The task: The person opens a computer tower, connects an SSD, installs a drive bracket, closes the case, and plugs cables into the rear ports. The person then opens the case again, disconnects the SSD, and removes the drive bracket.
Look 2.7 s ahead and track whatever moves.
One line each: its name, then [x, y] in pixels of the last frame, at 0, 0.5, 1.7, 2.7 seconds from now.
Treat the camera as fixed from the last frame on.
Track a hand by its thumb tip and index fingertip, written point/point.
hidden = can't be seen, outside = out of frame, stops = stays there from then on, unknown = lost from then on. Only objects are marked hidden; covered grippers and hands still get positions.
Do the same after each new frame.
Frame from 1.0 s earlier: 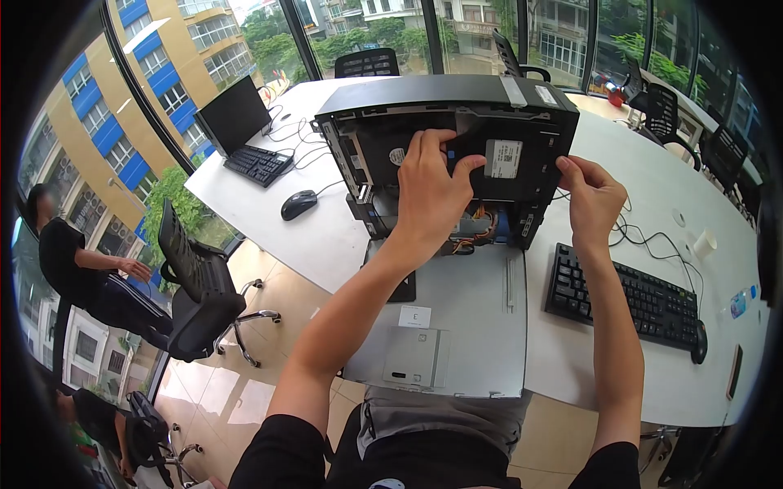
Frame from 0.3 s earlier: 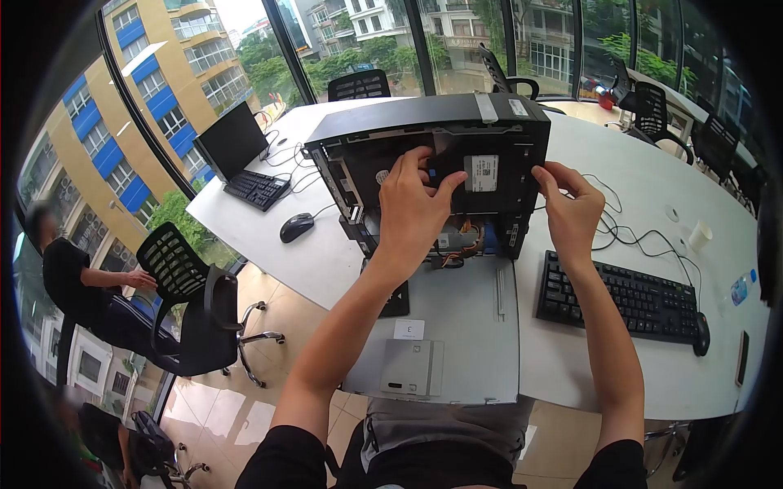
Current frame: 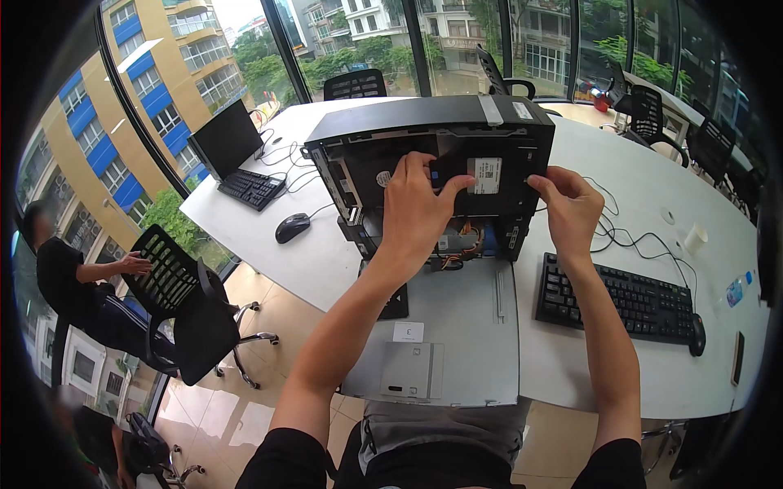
black drive bracket with white label: [467, 177] [468, 177] [468, 177] [455, 190]
left hand: [469, 181]/[428, 163] [470, 182]/[430, 159] [464, 180]/[429, 160] [447, 192]/[424, 168]
right hand: [536, 178]/[541, 173] [538, 176]/[542, 170] [539, 175]/[543, 165] [553, 164]/[550, 156]

